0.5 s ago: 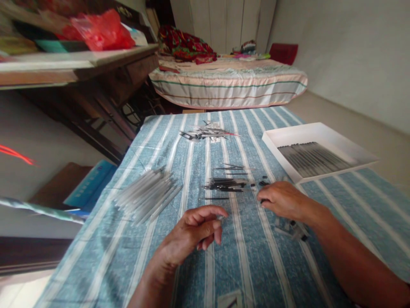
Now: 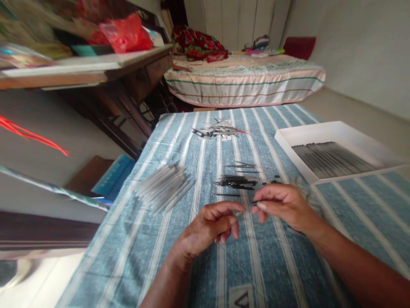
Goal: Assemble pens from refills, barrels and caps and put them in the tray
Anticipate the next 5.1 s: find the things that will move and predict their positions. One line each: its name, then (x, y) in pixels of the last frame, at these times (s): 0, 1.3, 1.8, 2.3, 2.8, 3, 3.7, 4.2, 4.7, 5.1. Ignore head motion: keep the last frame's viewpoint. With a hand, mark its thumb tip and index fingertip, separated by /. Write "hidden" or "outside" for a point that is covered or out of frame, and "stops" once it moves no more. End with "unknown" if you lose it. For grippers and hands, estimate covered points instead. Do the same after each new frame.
translucent pen barrel: (229, 215) (227, 223) (229, 224) (229, 225) (229, 225) (228, 225) (230, 225) (231, 219) (225, 209) (216, 212)
small black pen tip: (254, 204) (244, 217) (245, 219) (244, 221) (245, 220) (244, 219) (242, 219) (241, 212) (234, 196) (218, 184)
left hand: (238, 219)/(244, 213) (240, 225)/(242, 228) (242, 227)/(242, 232) (241, 228)/(242, 234) (240, 229)/(241, 234) (240, 228)/(242, 233) (240, 229)/(241, 233) (236, 223)/(239, 230) (230, 211)/(226, 217) (223, 200)/(218, 205)
right hand: (258, 204)/(257, 205) (245, 219)/(245, 224) (245, 225)/(245, 226) (244, 226)/(251, 231) (243, 224)/(251, 230) (242, 222)/(253, 231) (240, 219)/(254, 231) (241, 211)/(254, 223) (272, 174)/(278, 185) (280, 171)/(282, 176)

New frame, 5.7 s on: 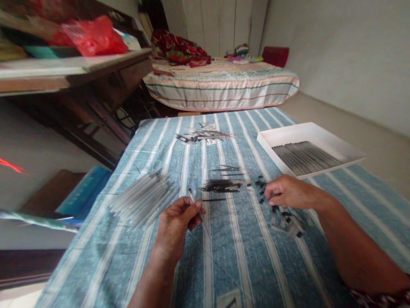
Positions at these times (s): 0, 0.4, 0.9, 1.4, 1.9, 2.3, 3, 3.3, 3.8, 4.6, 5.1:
translucent pen barrel: (201, 214) (201, 214) (202, 217) (202, 215) (203, 214) (205, 213) (229, 229) (232, 224) (230, 222) (211, 209) (212, 209)
small black pen tip: (190, 191) (190, 191) (190, 194) (191, 192) (192, 192) (187, 196) (222, 206) (221, 205) (218, 202) (183, 199) (183, 198)
translucent pen cap: hidden hidden hidden hidden (263, 209) (257, 202) (239, 216) (243, 202) (244, 205) (240, 215) (240, 215)
small black pen tip: hidden hidden hidden hidden hidden (250, 206) (231, 218) (235, 216) (233, 219) stops
left hand: (203, 203)/(198, 210) (203, 204)/(200, 210) (204, 205)/(199, 212) (205, 205)/(201, 211) (206, 204)/(203, 212) (205, 204)/(204, 210) (236, 222)/(234, 223) (237, 218)/(236, 219) (234, 214)/(232, 215) (203, 200)/(201, 203) (204, 201)/(201, 203)
right hand: (271, 203)/(273, 205) (278, 206)/(276, 210) (276, 208)/(276, 208) (279, 214)/(271, 217) (268, 213)/(269, 215) (259, 204)/(259, 200) (241, 220)/(244, 216) (247, 204)/(248, 199) (247, 208)/(249, 204) (242, 221)/(244, 216) (241, 220)/(243, 216)

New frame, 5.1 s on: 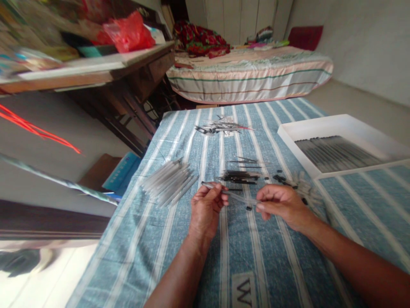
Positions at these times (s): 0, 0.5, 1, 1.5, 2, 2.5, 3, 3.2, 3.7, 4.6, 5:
translucent pen barrel: (229, 194) (232, 195) (234, 194) (275, 177) (343, 147) (339, 146) (335, 147) hidden hidden hidden hidden
left hand: (222, 186)/(219, 188) (227, 188)/(226, 191) (229, 188)/(227, 192) (244, 197)/(239, 188) (246, 205)/(250, 201) (247, 204)/(250, 204) (248, 202)/(251, 205) (249, 202)/(253, 203) (251, 204)/(250, 206) (190, 188)/(191, 191) (199, 188)/(200, 187)
right hand: (257, 207)/(259, 204) (252, 208)/(256, 207) (252, 205)/(256, 208) (274, 176)/(273, 182) (345, 145)/(344, 149) (337, 147)/(340, 151) (333, 148)/(335, 155) (293, 176)/(292, 181) (258, 203)/(258, 210) (252, 193)/(254, 195) (256, 190)/(258, 194)

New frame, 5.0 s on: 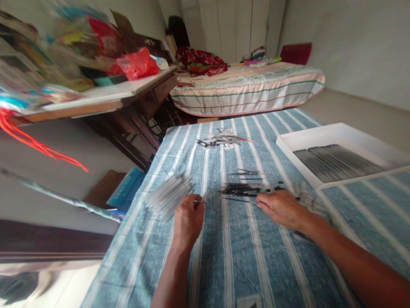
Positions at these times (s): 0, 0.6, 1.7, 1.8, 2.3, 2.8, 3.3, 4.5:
translucent pen barrel: (198, 203) (216, 206) (233, 207) (237, 209) (242, 218) (248, 226) (249, 230) (247, 232)
black pen refill: (238, 200) (250, 195) hidden hidden hidden hidden hidden hidden
small black pen tip: hidden hidden hidden hidden (282, 206) (264, 221) (264, 223) (258, 229)
left hand: (203, 203)/(203, 202) (216, 210)/(220, 209) (237, 215)/(237, 198) (239, 217)/(240, 199) (248, 224)/(250, 210) (254, 232)/(262, 221) (257, 236)/(263, 231) (256, 238)/(259, 238)
right hand: (260, 203)/(262, 207) (271, 195)/(272, 203) (300, 229)/(304, 234) (304, 240)/(308, 241) (287, 206)/(288, 210) (265, 226)/(268, 226) (264, 229)/(265, 227) (258, 227)/(269, 239)

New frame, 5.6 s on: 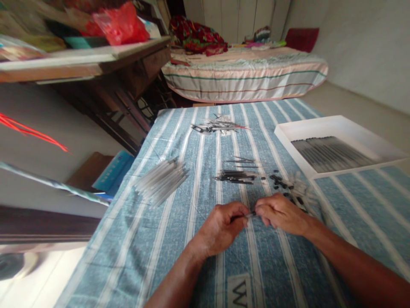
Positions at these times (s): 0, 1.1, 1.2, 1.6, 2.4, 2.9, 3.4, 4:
translucent pen barrel: (238, 218) (239, 215) (240, 213) (241, 211) (236, 209) (242, 214) (243, 218) (223, 201)
small black pen tip: (253, 214) (250, 210) (249, 208) (248, 206) (246, 202) (255, 209) (256, 214) (209, 177)
translucent pen cap: hidden hidden hidden hidden (292, 197) (264, 210) (264, 215) (257, 218)
left hand: (247, 223)/(251, 224) (246, 222)/(248, 223) (246, 220)/(248, 221) (244, 214)/(248, 221) (240, 210)/(239, 215) (246, 217)/(250, 221) (248, 221)/(254, 227) (223, 191)/(220, 189)
right hand: (251, 212)/(262, 224) (248, 208)/(263, 221) (248, 207)/(262, 220) (247, 207)/(262, 219) (298, 204)/(298, 203) (276, 214)/(278, 220) (273, 219)/(276, 226) (263, 220)/(265, 226)

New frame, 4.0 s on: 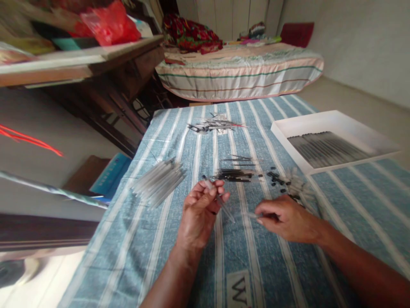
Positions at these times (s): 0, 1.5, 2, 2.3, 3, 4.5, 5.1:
translucent pen barrel: (219, 200) (234, 195) (232, 198) (232, 199) (291, 171) (340, 147) (338, 147)
small black pen tip: (204, 177) (203, 187) (205, 192) (206, 193) hidden hidden hidden
translucent pen cap: (254, 216) (261, 204) (257, 203) (256, 204) hidden hidden hidden
left hand: (219, 191)/(216, 188) (222, 192)/(227, 188) (232, 196)/(231, 196) (232, 196)/(231, 197) (218, 187)/(216, 184) (179, 180)/(171, 178) (180, 180)/(172, 178)
right hand: (260, 218)/(262, 223) (266, 207)/(262, 208) (262, 208)/(259, 207) (260, 208)/(257, 211) (287, 166)/(285, 173) (341, 143)/(338, 145) (339, 146)/(337, 145)

